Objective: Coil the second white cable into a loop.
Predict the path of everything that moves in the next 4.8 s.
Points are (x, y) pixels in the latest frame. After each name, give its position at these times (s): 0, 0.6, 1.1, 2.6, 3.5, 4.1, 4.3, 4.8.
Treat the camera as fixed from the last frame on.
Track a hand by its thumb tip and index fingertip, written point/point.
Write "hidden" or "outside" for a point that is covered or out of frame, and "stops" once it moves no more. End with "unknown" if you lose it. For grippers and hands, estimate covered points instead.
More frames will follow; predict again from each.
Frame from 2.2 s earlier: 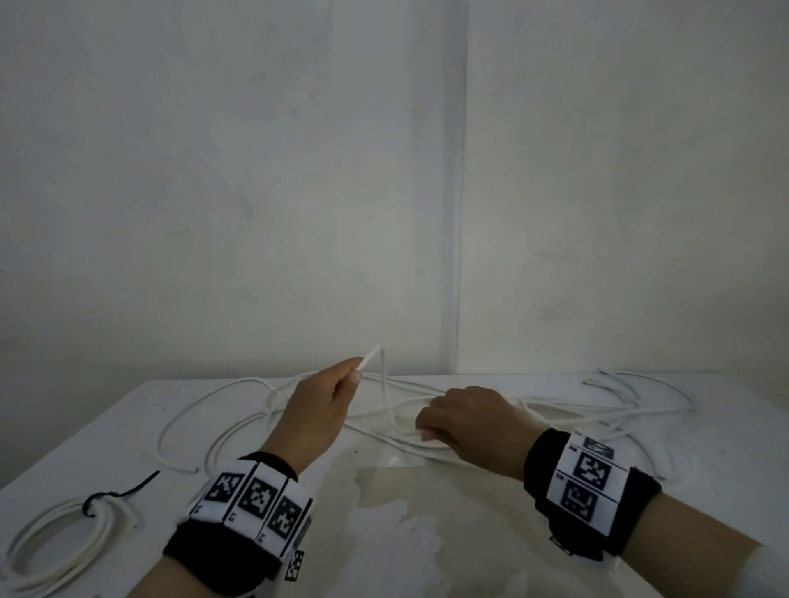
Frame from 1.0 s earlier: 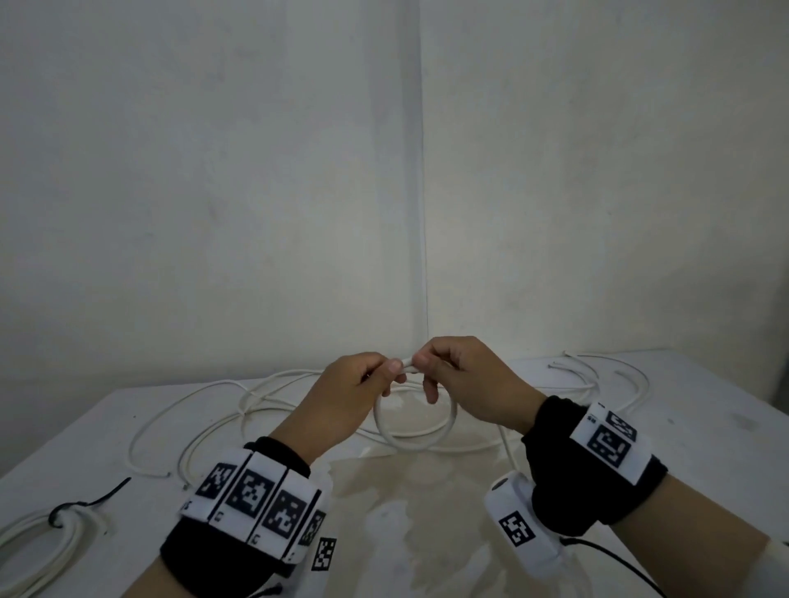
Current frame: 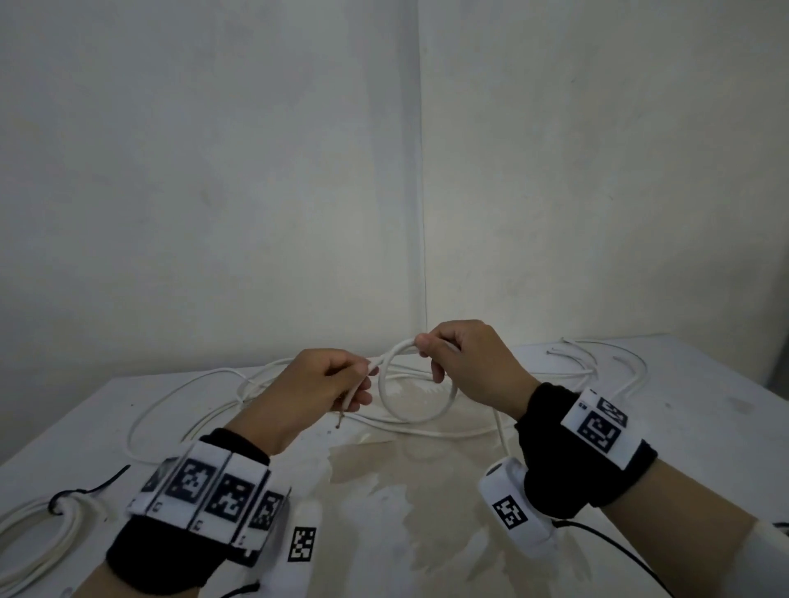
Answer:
white cable: (415, 383) (416, 387) (411, 380) (333, 373) (381, 408) (396, 412) (403, 396) (403, 399)
left hand: (363, 363)/(379, 371) (411, 375)/(407, 377) (385, 360)/(375, 372) (286, 348)/(294, 372) (364, 366)/(361, 400) (378, 367)/(370, 395) (380, 356)/(380, 387) (374, 355)/(378, 382)
right hand: (417, 331)/(422, 362) (421, 331)/(426, 364) (424, 331)/(425, 363) (431, 394)/(438, 406) (382, 358)/(380, 361) (384, 356)/(389, 377) (389, 346)/(397, 366) (388, 347)/(396, 368)

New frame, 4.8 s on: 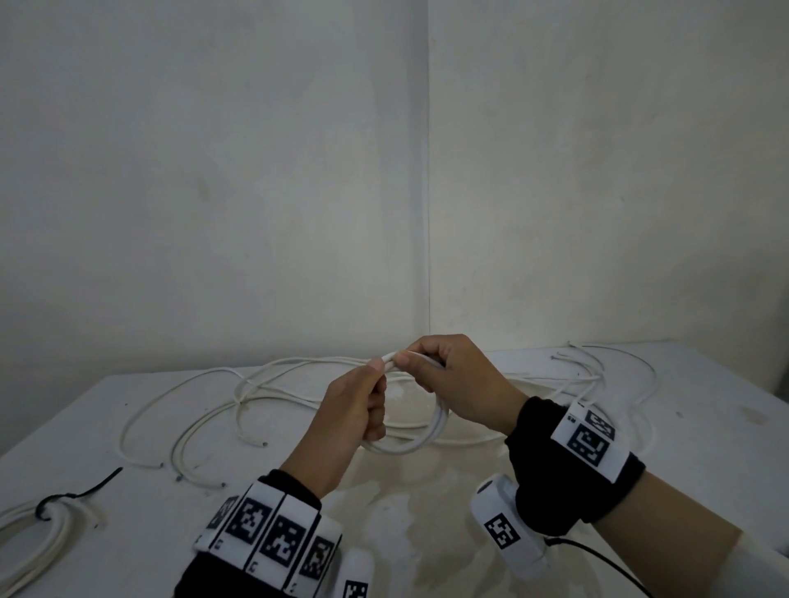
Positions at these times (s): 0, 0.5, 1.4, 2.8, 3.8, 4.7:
white cable: (408, 407) (307, 361) (404, 441) (407, 415) (391, 394) (390, 392)
left hand: (378, 359)/(382, 389) (256, 329)/(263, 353) (386, 391)/(395, 412) (361, 356)/(394, 408) (350, 344)/(364, 379) (344, 346)/(363, 382)
right hand: (394, 352)/(402, 374) (444, 368)/(428, 361) (377, 403)/(391, 391) (408, 368)/(425, 396) (428, 364)/(432, 384) (396, 414)/(411, 383)

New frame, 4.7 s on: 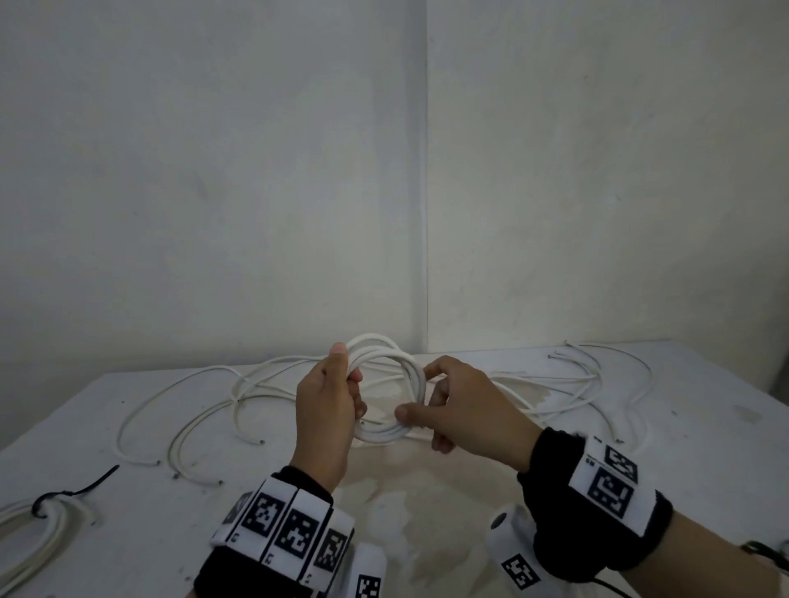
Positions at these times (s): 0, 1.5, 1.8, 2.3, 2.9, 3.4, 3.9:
white cable: (387, 390) (420, 433) (418, 414) (430, 430) (422, 411) (444, 412) (452, 420)
left hand: (341, 344)/(360, 380) (390, 359)/(385, 408) (381, 359)/(384, 405) (404, 365)/(392, 408) (378, 359)/(387, 407) (407, 360)/(414, 406) (418, 360)/(434, 405)
right hand: (393, 412)/(408, 381) (408, 360)/(408, 390) (428, 356)/(416, 387) (441, 348)/(426, 349) (446, 353)/(431, 389) (457, 355)/(434, 345) (472, 343)/(465, 364)

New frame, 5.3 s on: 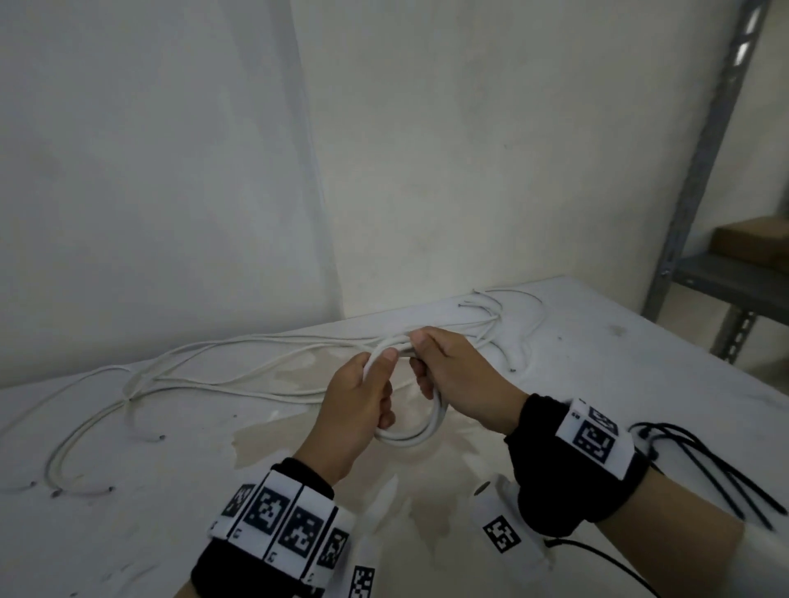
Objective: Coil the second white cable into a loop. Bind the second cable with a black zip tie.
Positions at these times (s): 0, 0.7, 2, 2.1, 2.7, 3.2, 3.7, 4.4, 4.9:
white cable: (404, 391) (488, 407) (390, 416) (367, 426) (333, 483) (343, 465) (343, 453) (322, 436) (327, 438)
black zip tie: hidden hidden (463, 417) (436, 432) (360, 482) (352, 444) (328, 411) (314, 394) (321, 399)
left hand: (391, 346)/(392, 375) (470, 361)/(468, 387) (368, 369)/(359, 406) (341, 376)/(330, 418) (320, 433)/(309, 484) (306, 394)/(337, 413) (300, 380)/(323, 403) (281, 353)/(314, 386) (295, 358)/(315, 409)
right hand: (412, 327)/(411, 360) (591, 392)/(584, 391) (435, 390)/(434, 390) (407, 408)/(414, 413) (355, 458)/(391, 460) (355, 432)/(340, 431) (331, 417)/(319, 428) (315, 397)/(325, 421) (318, 392)/(320, 413)

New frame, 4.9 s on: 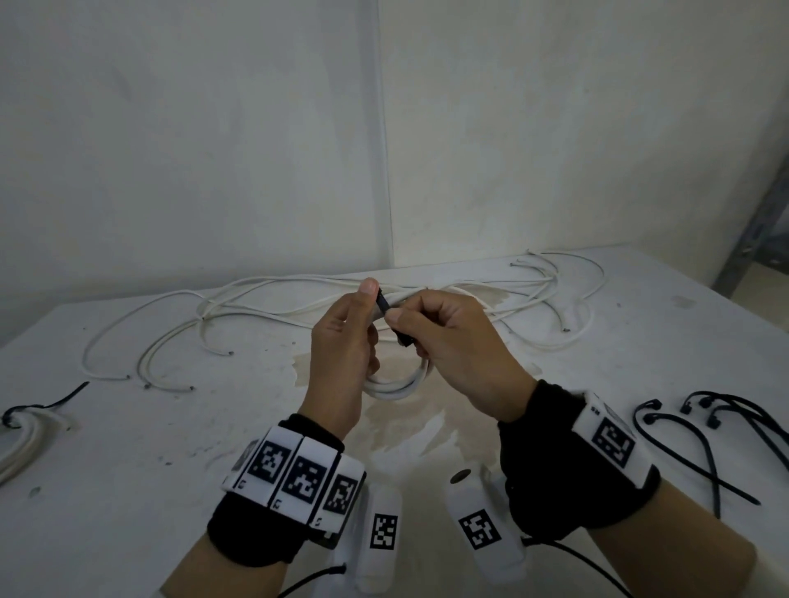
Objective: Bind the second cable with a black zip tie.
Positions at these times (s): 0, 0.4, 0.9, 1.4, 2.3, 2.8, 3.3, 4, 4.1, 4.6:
white cable: (396, 354) (397, 345) (388, 349) (398, 360) (410, 357) (378, 350) (316, 336) (176, 375) (143, 386) (23, 426)
black zip tie: (392, 318) (392, 299) (380, 287) (398, 310) (420, 264) (382, 260) (329, 257) (217, 291) (195, 301) (80, 358)
left hand: (369, 280)/(389, 324) (384, 279)/(403, 313) (380, 281)/(391, 308) (393, 295)/(406, 307) (415, 288)/(424, 304) (377, 272)/(386, 299) (288, 309)/(307, 295) (167, 341)/(170, 333) (143, 351)/(149, 343) (15, 395)/(21, 396)
right hand: (389, 312)/(391, 331) (393, 285)/(390, 310) (382, 301)/(377, 315) (386, 272)/(381, 291) (405, 226)/(420, 254) (385, 238)/(374, 271) (351, 273)/(327, 291) (228, 317)/(202, 307) (195, 329)/(168, 318) (113, 361)/(142, 343)

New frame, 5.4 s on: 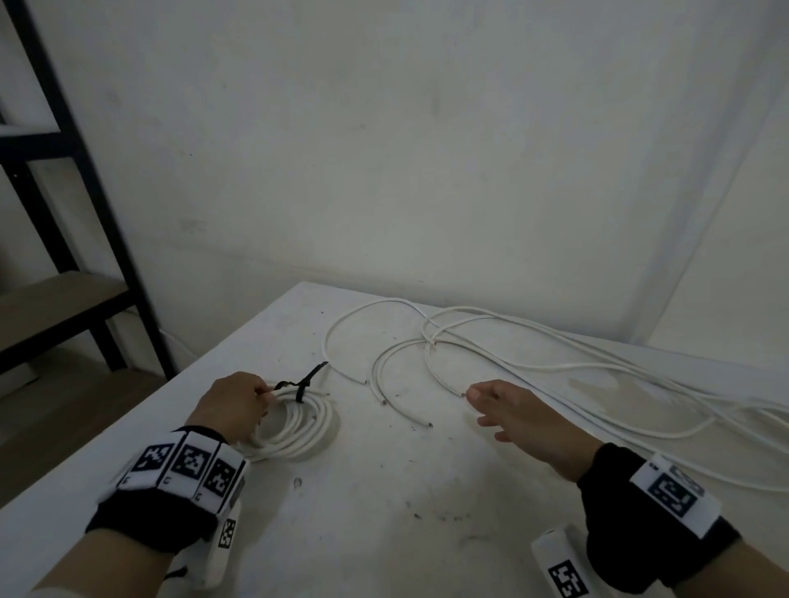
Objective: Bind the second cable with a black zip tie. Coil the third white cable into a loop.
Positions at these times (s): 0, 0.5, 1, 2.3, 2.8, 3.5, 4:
white cable: hidden hidden hidden (511, 314) (548, 359) outside outside
left hand: (270, 392)/(268, 405) (278, 399)/(273, 395) (281, 378)/(267, 365) (419, 335)/(413, 338) (477, 266)/(484, 280) outside outside
right hand: (465, 387)/(461, 391) (495, 391)/(490, 392) (504, 391)/(502, 388) (591, 346)/(577, 341) (648, 388)/(641, 373) (787, 436)/(761, 443) outside

